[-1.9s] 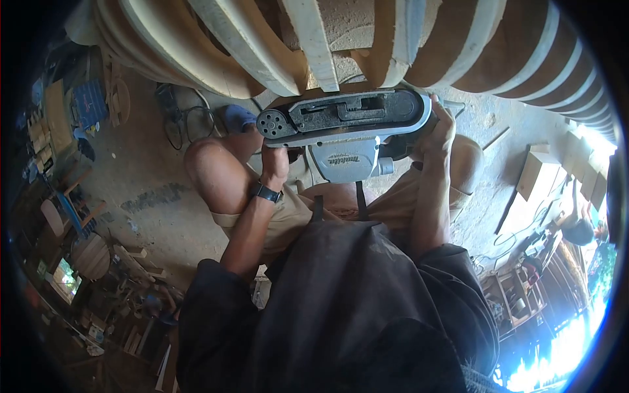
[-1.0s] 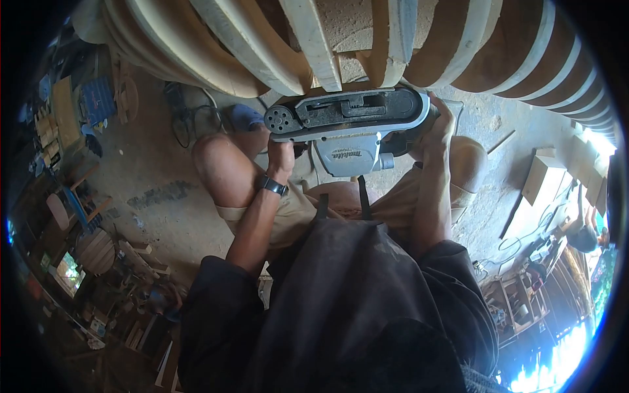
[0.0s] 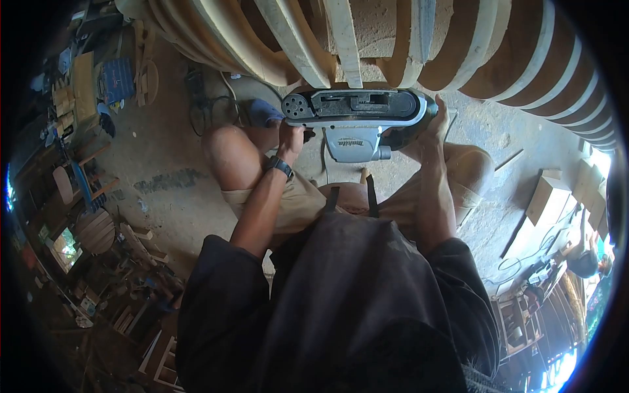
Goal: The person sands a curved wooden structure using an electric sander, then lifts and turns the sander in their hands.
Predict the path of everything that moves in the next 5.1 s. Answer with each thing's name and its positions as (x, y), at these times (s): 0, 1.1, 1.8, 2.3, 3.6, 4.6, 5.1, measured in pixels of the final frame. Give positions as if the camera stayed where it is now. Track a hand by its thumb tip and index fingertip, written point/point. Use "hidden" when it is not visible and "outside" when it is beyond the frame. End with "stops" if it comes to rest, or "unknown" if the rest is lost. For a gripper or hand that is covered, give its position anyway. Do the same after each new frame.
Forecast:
left hand: (303, 124)/(311, 117) (300, 121)/(308, 118) (299, 124)/(307, 124) (293, 120)/(303, 124) (276, 123)/(301, 135) (290, 117)/(305, 129) (303, 118)/(305, 122)
right hand: (438, 99)/(424, 96) (425, 109)/(415, 101) (447, 122)/(437, 121) (439, 118)/(428, 118) (443, 123)/(431, 125) (431, 109)/(420, 110) (428, 99)/(421, 97)

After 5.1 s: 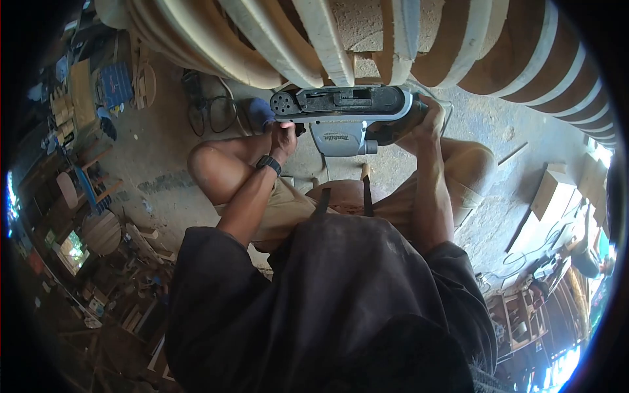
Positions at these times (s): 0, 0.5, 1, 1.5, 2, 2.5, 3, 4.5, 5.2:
grey and teal Makita belt sander: (343, 118) (342, 125) (346, 123) (350, 117) (345, 122) (333, 129) (325, 125) stops
left hand: (291, 119)/(294, 122) (279, 127)/(286, 123) (281, 126)/(289, 130) (303, 122)/(305, 117) (293, 129)/(297, 119) (263, 133)/(277, 120) (267, 126)/(273, 112) (260, 131)/(265, 112) (265, 127)/(273, 114)
right hand: (421, 94)/(414, 92) (429, 108)/(416, 102) (427, 97)/(408, 91) (428, 95)/(424, 92) (424, 110)/(414, 106) (430, 129)/(416, 123) (416, 120)/(406, 110) (409, 119)/(404, 115) (408, 114)/(399, 113)

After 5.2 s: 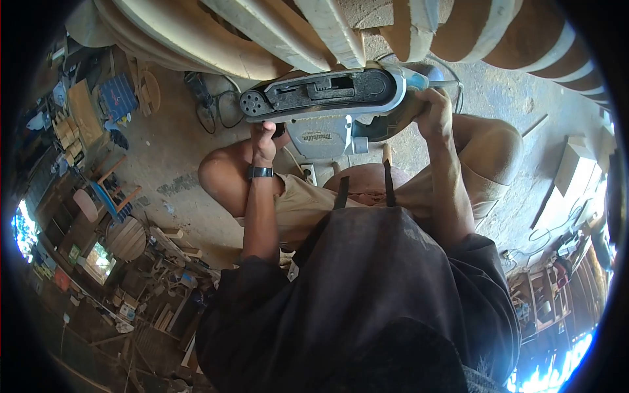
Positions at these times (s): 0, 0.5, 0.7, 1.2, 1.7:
grey and teal Makita belt sander: (328, 112) (327, 108) (329, 108) (330, 107) (345, 140)
left hand: (267, 122)/(275, 106) (280, 120)/(284, 106) (281, 119)/(288, 108) (270, 122)/(281, 129) (293, 168)/(296, 161)
right hand: (421, 92)/(411, 91) (410, 80)/(406, 80) (411, 81)/(409, 84) (423, 92)/(418, 88) (434, 130)/(424, 131)

